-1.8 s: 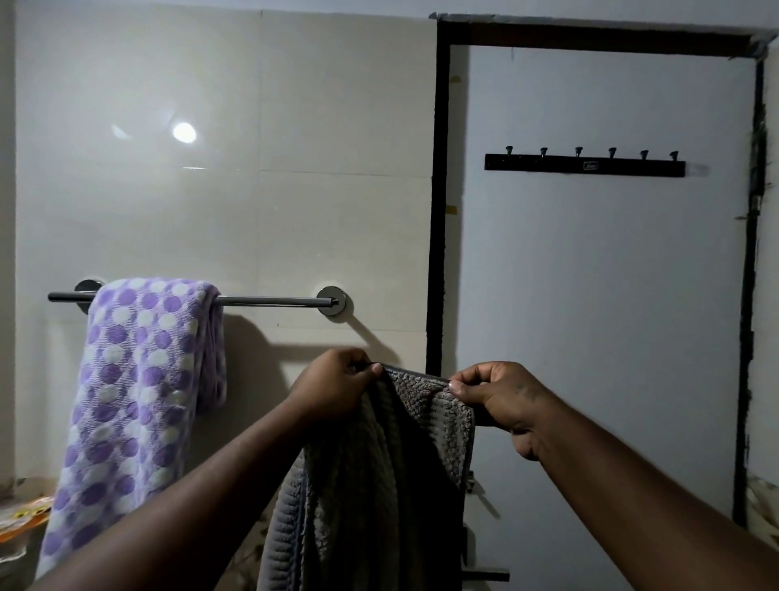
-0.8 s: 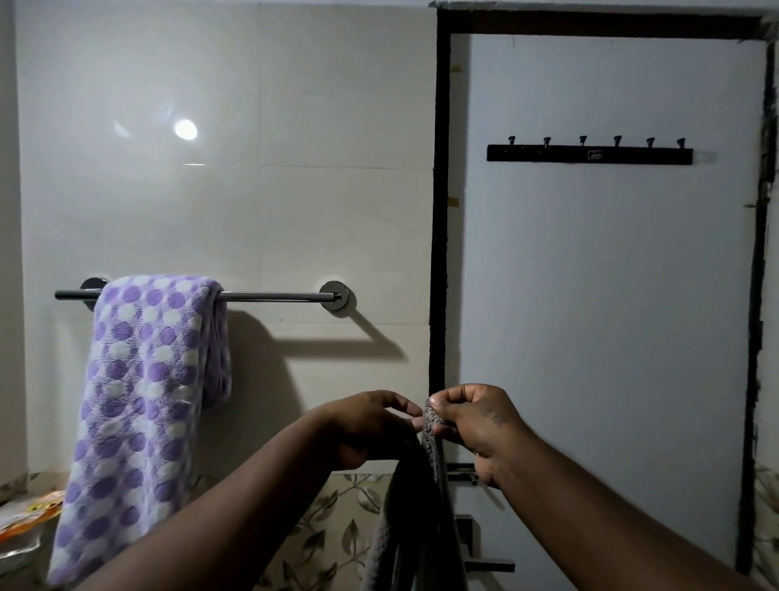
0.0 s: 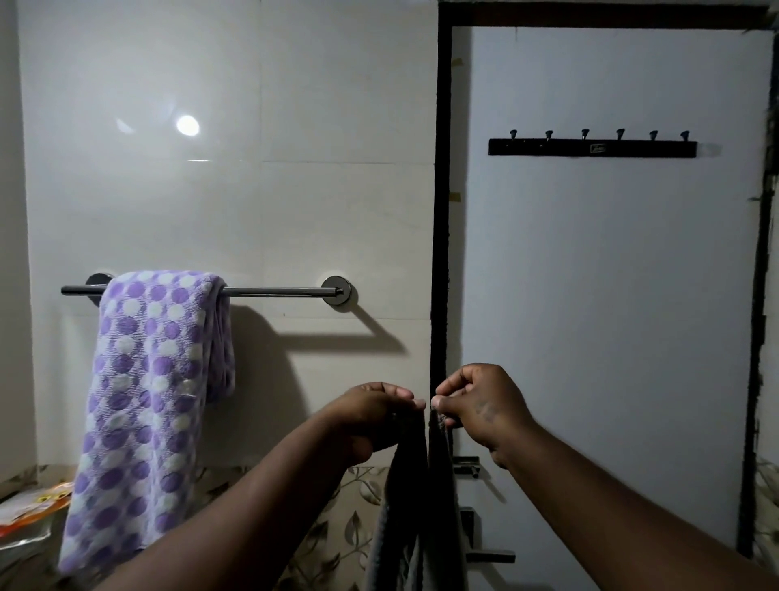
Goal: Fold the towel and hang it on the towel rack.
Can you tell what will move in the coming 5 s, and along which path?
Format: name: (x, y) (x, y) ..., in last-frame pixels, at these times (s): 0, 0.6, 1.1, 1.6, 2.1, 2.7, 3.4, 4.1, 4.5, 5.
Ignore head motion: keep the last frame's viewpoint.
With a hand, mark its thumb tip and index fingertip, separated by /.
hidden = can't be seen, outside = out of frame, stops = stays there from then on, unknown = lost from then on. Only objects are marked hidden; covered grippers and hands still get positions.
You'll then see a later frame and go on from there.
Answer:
grey ribbed towel: (417, 512) (437, 513) (443, 506) (454, 497) (455, 467) (438, 461) (445, 467) (423, 479) (422, 474) (429, 463)
left hand: (417, 411)/(413, 403) (422, 413)/(419, 401) (438, 404)/(440, 394) (453, 387)/(446, 374) (436, 398)/(440, 382) (454, 386)/(429, 409) (422, 416)/(389, 441) (436, 378)/(410, 398) (417, 401)/(389, 421) (407, 372)/(412, 400)
right hand: (437, 402)/(442, 399) (426, 408)/(425, 402) (439, 395)/(449, 386) (468, 371)/(459, 371) (467, 327)/(454, 320) (472, 314)/(456, 309) (513, 311)/(494, 300) (428, 389)/(434, 393) (441, 380)/(460, 369) (430, 351)/(428, 349)

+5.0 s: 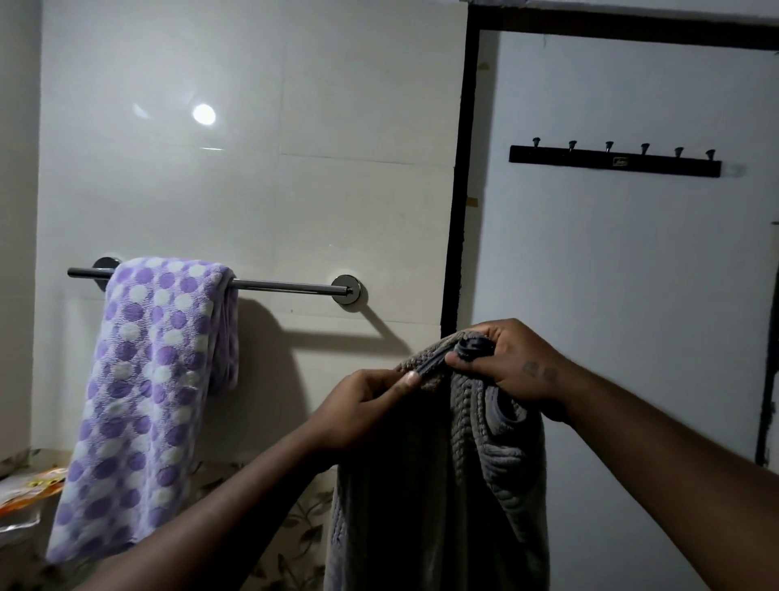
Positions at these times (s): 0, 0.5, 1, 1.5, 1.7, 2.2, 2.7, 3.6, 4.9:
grey ribbed towel: (441, 475) (450, 471) (413, 505) (433, 493) (442, 491) (445, 485) (435, 527) (444, 525) (426, 526)
left hand: (422, 379)/(424, 408) (396, 422)/(355, 431) (426, 401)/(425, 394) (380, 429)/(382, 427) (366, 422)/(398, 409) (339, 415)/(315, 430) (332, 360)/(303, 395) (427, 404)/(424, 428) (443, 396)/(437, 392)
right hand: (446, 358)/(443, 355) (484, 324)/(492, 329) (440, 415)/(398, 371) (448, 390)/(439, 384) (465, 384)/(450, 375) (504, 382)/(483, 373) (501, 364)/(516, 375) (461, 404)/(472, 389) (448, 415)/(448, 386)

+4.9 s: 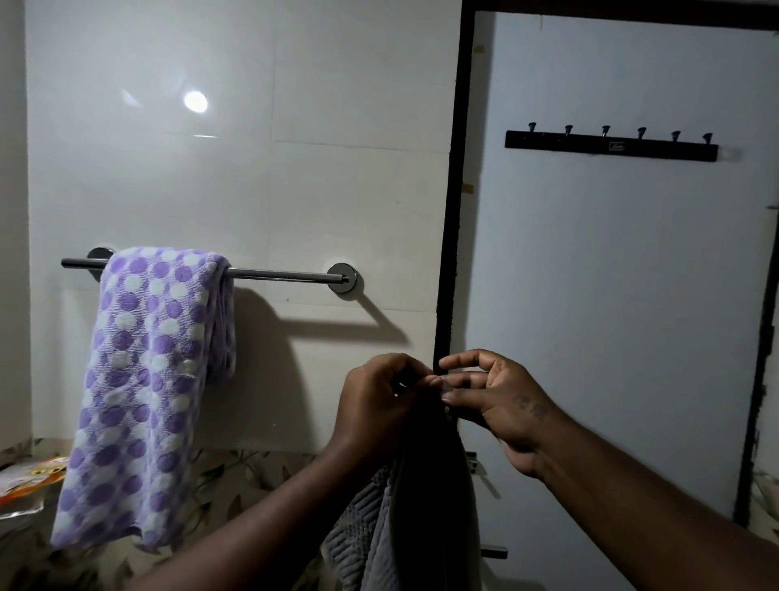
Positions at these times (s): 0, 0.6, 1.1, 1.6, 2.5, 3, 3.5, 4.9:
grey ribbed towel: (420, 506) (424, 509) (422, 518) (448, 474) (397, 459) (401, 474) (442, 488) (313, 378)
left hand: (437, 380)/(431, 376) (450, 369)/(420, 378) (454, 359)/(432, 365) (382, 430)/(357, 430) (338, 295)/(306, 297) (371, 325)/(350, 338) (430, 333)/(418, 354) (355, 224)/(330, 234)
right hand: (442, 399)/(442, 370) (447, 379)/(444, 362) (452, 375)/(457, 349) (516, 310)/(533, 287) (553, 330)/(566, 313) (483, 346)/(498, 334) (430, 342)/(447, 328) (369, 290)/(363, 275)

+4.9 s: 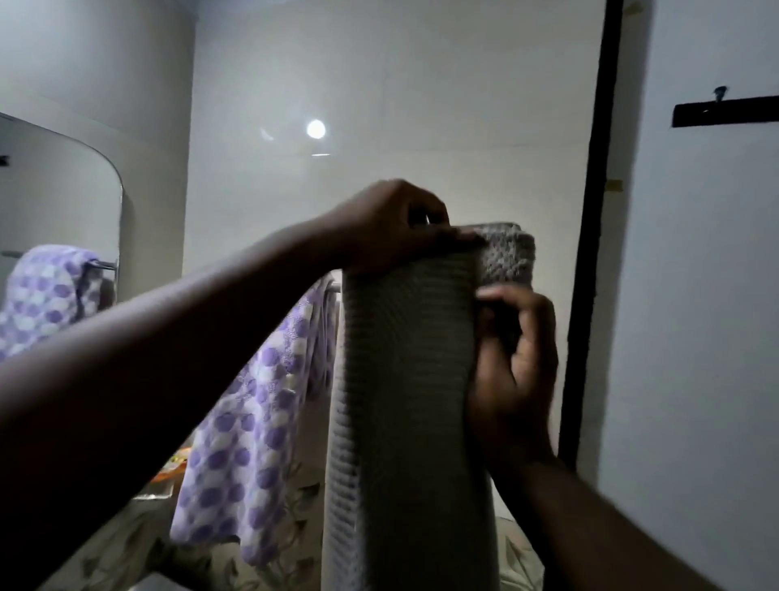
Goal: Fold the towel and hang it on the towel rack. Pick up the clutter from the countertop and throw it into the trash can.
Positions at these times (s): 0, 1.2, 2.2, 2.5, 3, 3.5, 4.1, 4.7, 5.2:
grey ribbed towel: (414, 414) (395, 400) (381, 424) (388, 418) stops
left hand: (473, 230)/(441, 244) (375, 271)/(372, 279) (390, 399)/(381, 335) (377, 441)/(377, 383) (339, 503)/(328, 443) (215, 520)/(182, 450) (121, 497)/(87, 448) (116, 474)/(91, 481) (123, 462)/(109, 482)
right hand: (489, 312)/(483, 294) (352, 245)/(364, 279) (348, 344)/(371, 287) (326, 405)/(345, 345) (323, 482)/(334, 421) (235, 521)/(256, 439) (110, 478)/(152, 423) (196, 440)/(211, 451) (169, 449)/(172, 471)

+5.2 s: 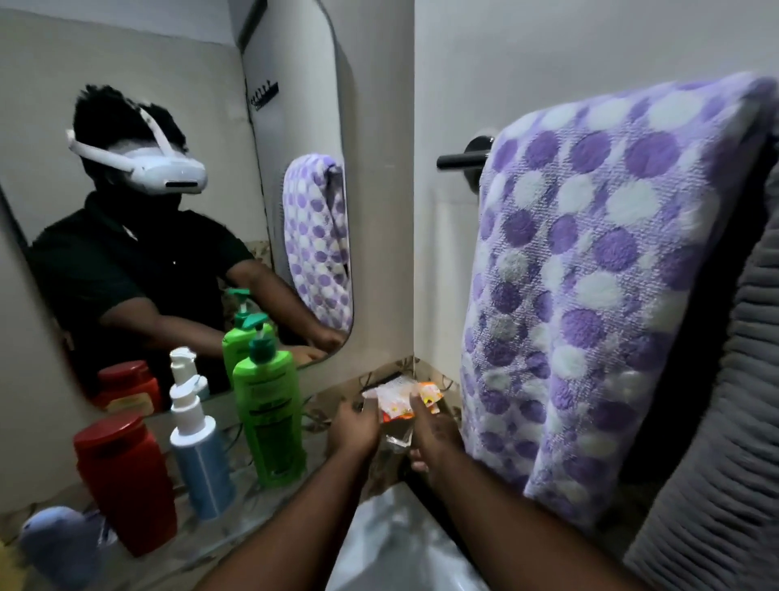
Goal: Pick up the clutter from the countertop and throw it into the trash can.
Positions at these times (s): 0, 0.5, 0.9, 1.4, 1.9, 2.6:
bunch of orange and white wrappers: (403, 402) (405, 395) (379, 374) (157, 576) outside outside
left hand: (370, 394)/(361, 406) (388, 414)/(382, 436) (368, 415)/(361, 407) outside unknown
right hand: (412, 390)/(416, 410) (405, 418)/(420, 406) (382, 404)/(401, 375) outside outside outside

